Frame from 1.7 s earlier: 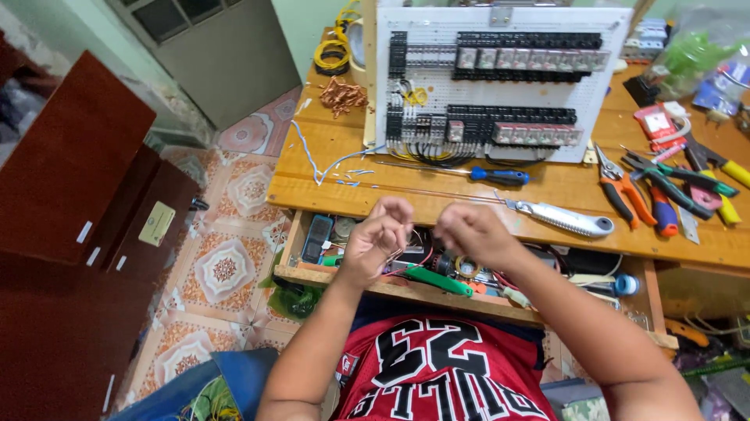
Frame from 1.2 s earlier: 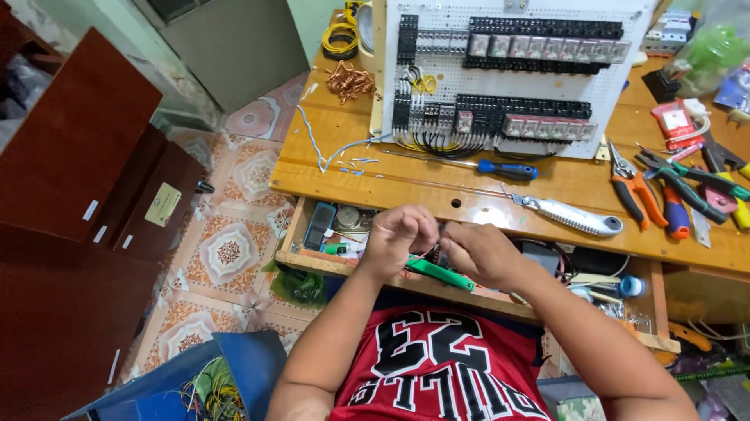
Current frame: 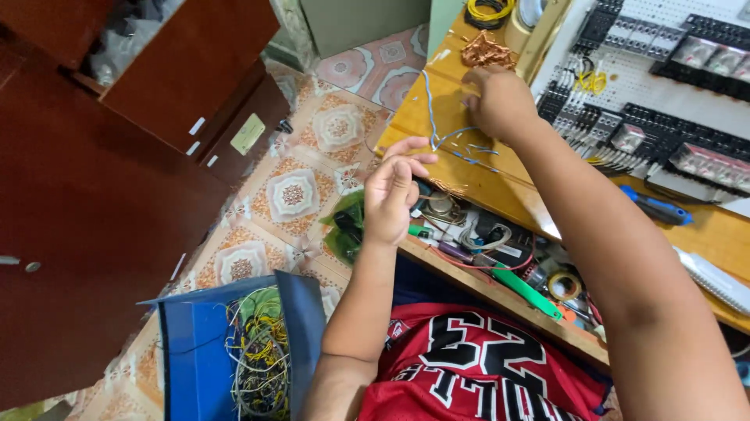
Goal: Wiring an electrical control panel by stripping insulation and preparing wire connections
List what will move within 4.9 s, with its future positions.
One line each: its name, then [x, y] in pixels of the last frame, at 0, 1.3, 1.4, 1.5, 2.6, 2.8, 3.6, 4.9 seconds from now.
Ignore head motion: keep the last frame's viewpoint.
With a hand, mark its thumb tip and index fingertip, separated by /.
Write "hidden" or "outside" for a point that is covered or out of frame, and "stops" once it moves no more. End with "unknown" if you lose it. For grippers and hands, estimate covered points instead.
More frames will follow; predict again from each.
thin bare copper wire: [441, 187] [660, 260] [656, 263] [650, 268] [616, 265] [624, 268] [608, 263] [601, 226]
left hand: [407, 164]/[424, 175] [611, 281]/[608, 287] [611, 292]/[610, 286] [612, 293]/[612, 285] [608, 263]/[615, 268] [614, 272]/[614, 280] [584, 257]/[585, 268] [578, 220]/[580, 233]
right hand: [468, 98]/[466, 79] [722, 254]/[719, 253] [720, 246]/[715, 243] [713, 231]/[711, 231] [637, 275]/[634, 268] [640, 272]/[640, 267] [633, 266]/[615, 262] [693, 304]/outside

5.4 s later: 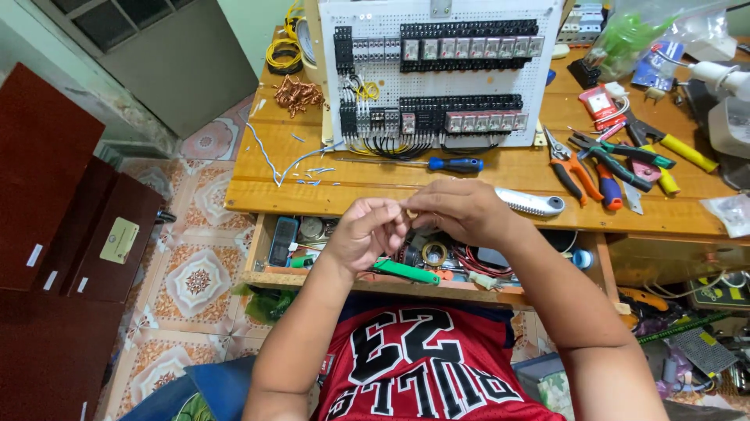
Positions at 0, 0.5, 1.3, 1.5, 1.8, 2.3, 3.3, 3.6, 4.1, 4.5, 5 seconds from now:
thin bare copper wire: [407, 212] [405, 216] [409, 206] [410, 204] [414, 206] [410, 184] [415, 189] [419, 189] [414, 188] [416, 188] [412, 195]
left hand: [396, 209]/[399, 220] [395, 214]/[397, 214] [405, 206]/[406, 204] [405, 204]/[405, 201] [406, 211]/[406, 207] [400, 179]/[399, 175] [409, 186]/[410, 182] [410, 190]/[415, 189] [403, 185]/[410, 183] [408, 189]/[412, 185] [405, 204]/[405, 205]
right hand: [409, 219]/[401, 206] [411, 211]/[413, 216] [414, 207]/[410, 206] [418, 202]/[415, 202] [422, 196]/[419, 200] [415, 193]/[414, 190] [419, 189]/[420, 193] [422, 191]/[425, 189] [417, 193]/[420, 193] [421, 189]/[418, 190] [417, 196]/[418, 194]

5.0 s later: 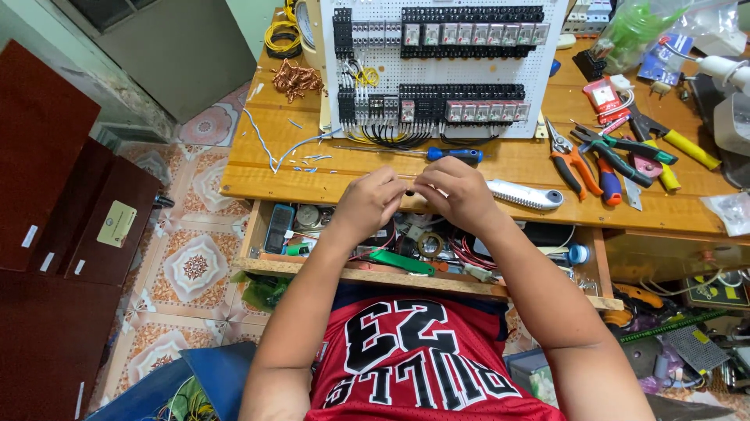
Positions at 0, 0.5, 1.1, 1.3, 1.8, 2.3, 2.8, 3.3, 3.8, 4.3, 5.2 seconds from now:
thin bare copper wire: [410, 184] [418, 199] [420, 204] [416, 183] [408, 182] [407, 199] [407, 200] [403, 193] stops
left hand: [403, 193]/[403, 194] [404, 196]/[414, 197] [417, 201]/[418, 203] [409, 186]/[409, 189] [408, 181]/[406, 184] [406, 191]/[407, 195] [397, 195]/[408, 197] [400, 194]/[403, 191] [398, 189]/[404, 190] [392, 192]/[405, 190] [402, 184]/[400, 182]
right hand: [415, 184]/[416, 182] [423, 195]/[423, 205] [421, 197]/[424, 211] [433, 171]/[424, 167] [411, 184]/[410, 178] [410, 197]/[409, 202] [409, 198]/[414, 209] [408, 192]/[407, 189] [409, 189]/[405, 188] [409, 190]/[407, 193] [413, 183]/[408, 185]

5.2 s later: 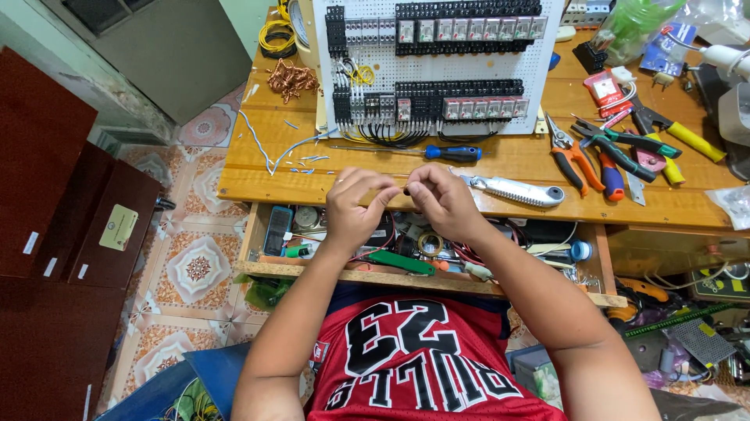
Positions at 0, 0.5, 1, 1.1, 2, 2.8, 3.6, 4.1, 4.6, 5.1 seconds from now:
thin bare copper wire: [402, 191] [389, 190] [405, 222] [399, 234] [390, 194] [384, 192] [407, 198] [386, 190] [372, 188] [416, 209]
left hand: [399, 185]/[397, 183] [394, 198]/[399, 190] [407, 232]/[410, 228] [399, 249]/[400, 244] [381, 200]/[375, 189] [374, 184]/[378, 170] [409, 213]/[416, 207] [390, 197]/[393, 177] [370, 180]/[373, 176] [414, 211]/[422, 201]
right hand: [411, 183]/[407, 186] [401, 197]/[400, 194] [397, 212]/[378, 205] [395, 221]/[388, 226] [424, 198]/[414, 195] [413, 221]/[397, 211] [410, 179]/[410, 176] [403, 194]/[396, 188] [411, 218]/[396, 206] [422, 203]/[417, 200]

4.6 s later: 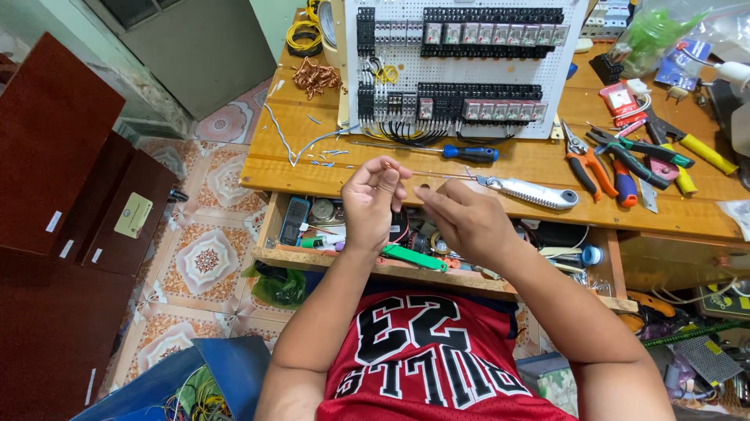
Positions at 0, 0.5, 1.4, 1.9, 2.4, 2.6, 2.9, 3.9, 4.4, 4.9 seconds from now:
thin bare copper wire: [396, 175] [437, 197] [422, 196] [414, 188] [424, 203] [429, 202] [431, 205] [394, 184] [416, 188] [433, 195]
left hand: [394, 168]/[396, 165] [434, 200]/[442, 191] [427, 202]/[430, 185] [413, 188]/[413, 182] [423, 193]/[423, 182] [428, 202]/[433, 192] [427, 215]/[433, 205] [396, 177]/[395, 172] [412, 180]/[413, 172] [423, 201]/[429, 192]
right hand: [432, 205]/[419, 192] [445, 189]/[440, 186] [435, 202]/[429, 195] [436, 208]/[426, 201] [436, 211]/[434, 207] [435, 204]/[436, 198] [435, 198]/[433, 194] [422, 210]/[412, 204] [439, 203]/[436, 199] [438, 180]/[437, 178]

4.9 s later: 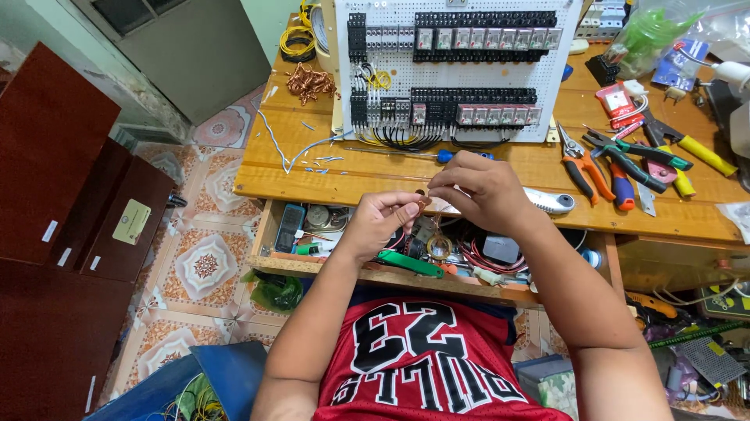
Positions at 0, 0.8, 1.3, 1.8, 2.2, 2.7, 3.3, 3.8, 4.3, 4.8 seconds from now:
thin bare copper wire: [425, 201] [421, 200] [423, 206] [430, 187] [422, 178] [432, 190] [444, 192] [451, 196] [436, 191] [435, 195]
left hand: [416, 207]/[422, 197] [416, 191]/[417, 190] [421, 196]/[423, 192] [420, 182]/[421, 176] [408, 174]/[412, 174] [428, 181]/[427, 183] [435, 182]/[442, 190] [451, 200]/[450, 199] [433, 193]/[431, 195] [432, 194]/[431, 197]
right hand: [429, 187]/[428, 185] [420, 195]/[425, 183] [431, 198]/[432, 194] [434, 186]/[436, 184] [437, 179]/[440, 177] [431, 175]/[432, 177] [440, 173]/[439, 169] [452, 159]/[458, 146] [453, 161]/[450, 158] [445, 168]/[442, 168]

